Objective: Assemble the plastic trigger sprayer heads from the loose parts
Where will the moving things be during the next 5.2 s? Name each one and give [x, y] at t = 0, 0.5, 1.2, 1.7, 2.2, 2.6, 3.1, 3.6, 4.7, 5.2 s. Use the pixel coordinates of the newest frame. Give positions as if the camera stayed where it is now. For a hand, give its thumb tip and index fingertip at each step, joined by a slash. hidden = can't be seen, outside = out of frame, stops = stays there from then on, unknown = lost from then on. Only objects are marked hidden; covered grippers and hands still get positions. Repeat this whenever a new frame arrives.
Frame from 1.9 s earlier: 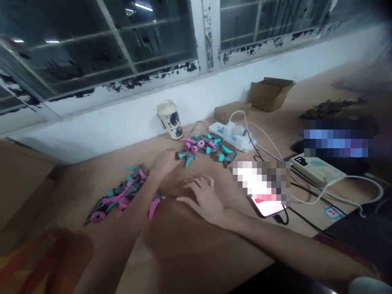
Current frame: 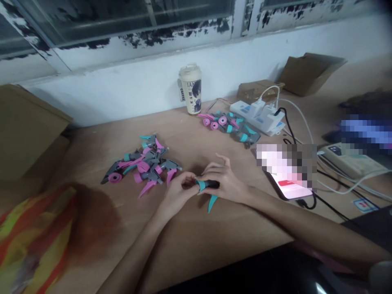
teal and grey trigger sprayer head: [207, 186] [208, 187] [207, 191] [205, 188] [206, 180] [205, 183] [206, 182] [210, 183] [204, 181] [188, 152]
left hand: [200, 185]/[199, 182] [198, 184]/[199, 181] [197, 187]/[196, 185] [195, 184]/[197, 188] [192, 176]/[194, 180] [195, 180]/[191, 180] [196, 184]/[197, 179] [196, 185]/[196, 183] [187, 179]/[196, 177] [201, 191]/[198, 201]
right hand: [199, 193]/[197, 184] [200, 189]/[198, 184] [199, 191]/[196, 186] [201, 188]/[197, 184] [201, 187]/[198, 173] [200, 189]/[199, 176] [200, 187]/[199, 176] [199, 188]/[197, 178] [199, 186]/[198, 174] [182, 152]/[184, 148]

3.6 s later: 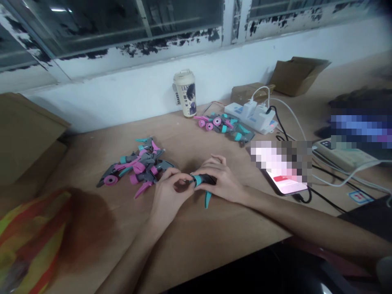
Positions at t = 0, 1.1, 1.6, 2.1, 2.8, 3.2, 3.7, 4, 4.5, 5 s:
teal and grey trigger sprayer head: [205, 180] [199, 178] [184, 151] [170, 156] stops
pink and grey trigger sprayer head: [217, 122] [217, 122] [217, 122] [217, 122] [215, 120] [226, 132] [208, 182] [202, 187] [200, 185] [202, 182]
left hand: [192, 183]/[192, 182] [181, 176]/[191, 176] [196, 189]/[193, 199] [196, 186]/[196, 196] [192, 182]/[191, 181] [194, 183]/[192, 180] [200, 185]/[203, 183] [202, 189]/[204, 186] stops
right hand: [194, 186]/[192, 177] [193, 184]/[193, 172] [177, 152]/[180, 149] [172, 140]/[172, 137] [217, 121]/[211, 119] [218, 135]/[215, 131] [203, 185]/[197, 177] [204, 189]/[194, 178] [201, 192]/[193, 175] [203, 191]/[195, 178]

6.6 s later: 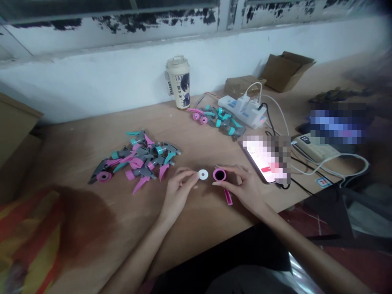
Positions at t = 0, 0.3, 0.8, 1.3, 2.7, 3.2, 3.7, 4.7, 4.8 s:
pink and grey trigger sprayer head: [222, 178] [214, 187] [214, 188] [216, 191] [162, 145] [170, 144] [174, 143] stops
small white gasket: [203, 174] [208, 182] [210, 184] hidden hidden hidden hidden hidden hidden
pink and grey trigger sprayer head: [204, 120] [204, 120] [204, 120] [204, 120] [204, 120] [204, 120] [204, 120] [211, 173] [210, 181]
pink and grey trigger sprayer head: [196, 115] [196, 115] [196, 115] [196, 115] [196, 115] [196, 115] [196, 115] [201, 167] [203, 168]
left hand: [197, 175]/[200, 178] [203, 182]/[205, 186] [205, 185]/[206, 184] [204, 187]/[205, 186] [197, 183]/[197, 182] [194, 183]/[195, 179] [194, 183]/[195, 179] [199, 181]/[197, 175] [202, 183]/[202, 175]
right hand: [216, 184]/[216, 171] [207, 191]/[208, 178] [206, 192]/[206, 179] [209, 189]/[206, 180] [154, 151]/[154, 144] [166, 144]/[161, 138] [200, 128]/[197, 118] [209, 178]/[207, 170] [208, 184]/[206, 176]

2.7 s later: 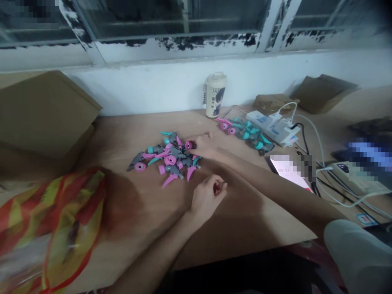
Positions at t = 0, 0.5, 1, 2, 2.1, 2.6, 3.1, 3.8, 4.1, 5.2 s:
pink and grey trigger sprayer head: [192, 146] [199, 146] stops
pink and grey trigger sprayer head: [232, 131] [232, 131] [232, 131] [241, 180] [238, 187] [236, 193] [235, 192] [233, 192] [235, 189] [238, 184]
pink and grey trigger sprayer head: [224, 126] [224, 126] [224, 126] [232, 172] stops
left hand: [224, 187]/[223, 186] [219, 187]/[220, 183] [220, 186]/[220, 183] [227, 185]/[225, 179] [229, 188]/[229, 180] [232, 193]/[232, 186] [232, 193]/[231, 186] [229, 192]/[233, 187] [230, 189]/[230, 182] [215, 179]/[216, 180]
right hand: [186, 150]/[186, 144] [198, 146]/[193, 140] [228, 136]/[226, 126] [238, 184]/[236, 177] [236, 190]/[233, 182] [233, 195]/[229, 186] [232, 195]/[229, 187] [230, 196]/[231, 190] [231, 192]/[231, 186] [231, 188]/[234, 179]

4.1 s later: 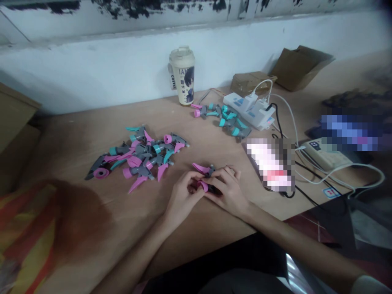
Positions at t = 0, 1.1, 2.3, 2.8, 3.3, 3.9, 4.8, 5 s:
pink and grey trigger sprayer head: [207, 187] [210, 181] [209, 184] [210, 185] [209, 186] [201, 151] [157, 137] [156, 135]
small white gasket: hidden [188, 172] [204, 182] hidden hidden hidden hidden hidden
pink and grey trigger sprayer head: [206, 170] [206, 170] [206, 170] [206, 170] [206, 170] [194, 144] hidden hidden
left hand: [203, 187]/[203, 180] [187, 178]/[188, 179] [200, 185]/[200, 183] [201, 187]/[202, 187] [201, 184]/[201, 189] [176, 172]/[180, 172] [150, 159]/[142, 147] [151, 162]/[151, 154]
right hand: [204, 190]/[204, 183] [205, 186]/[207, 175] [205, 189]/[202, 175] [206, 189]/[202, 179] [206, 188]/[201, 179] [196, 158]/[198, 149] [151, 146]/[157, 125] [152, 146]/[155, 126]

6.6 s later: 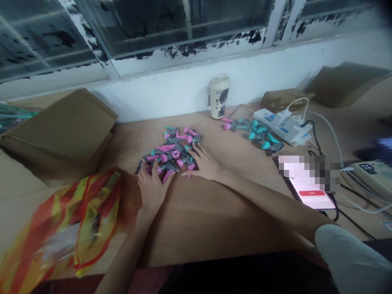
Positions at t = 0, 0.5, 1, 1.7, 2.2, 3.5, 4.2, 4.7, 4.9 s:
small pile of mostly teal sprayer heads: [256, 134] [256, 134] [255, 128] [245, 125] [238, 138] [234, 137] stops
teal and grey trigger sprayer head: hidden hidden hidden hidden hidden [251, 168] [220, 176] stops
teal and grey trigger sprayer head: hidden hidden hidden hidden hidden [255, 153] [219, 162] stops
left hand: [174, 173]/[157, 159] [189, 178]/[179, 161] [215, 177]/[216, 167] [232, 130]/[227, 125] [229, 131]/[224, 124] [242, 162]/[240, 160] [221, 179]/[219, 176] [218, 180]/[219, 176] [217, 180]/[219, 177]
right hand: [185, 175]/[188, 149] [222, 138]/[223, 134] [220, 131]/[224, 120] [238, 134]/[244, 121] [238, 149]/[238, 131] [246, 173]/[246, 163] [218, 182]/[213, 170] [220, 180]/[214, 172] [221, 180]/[216, 172]

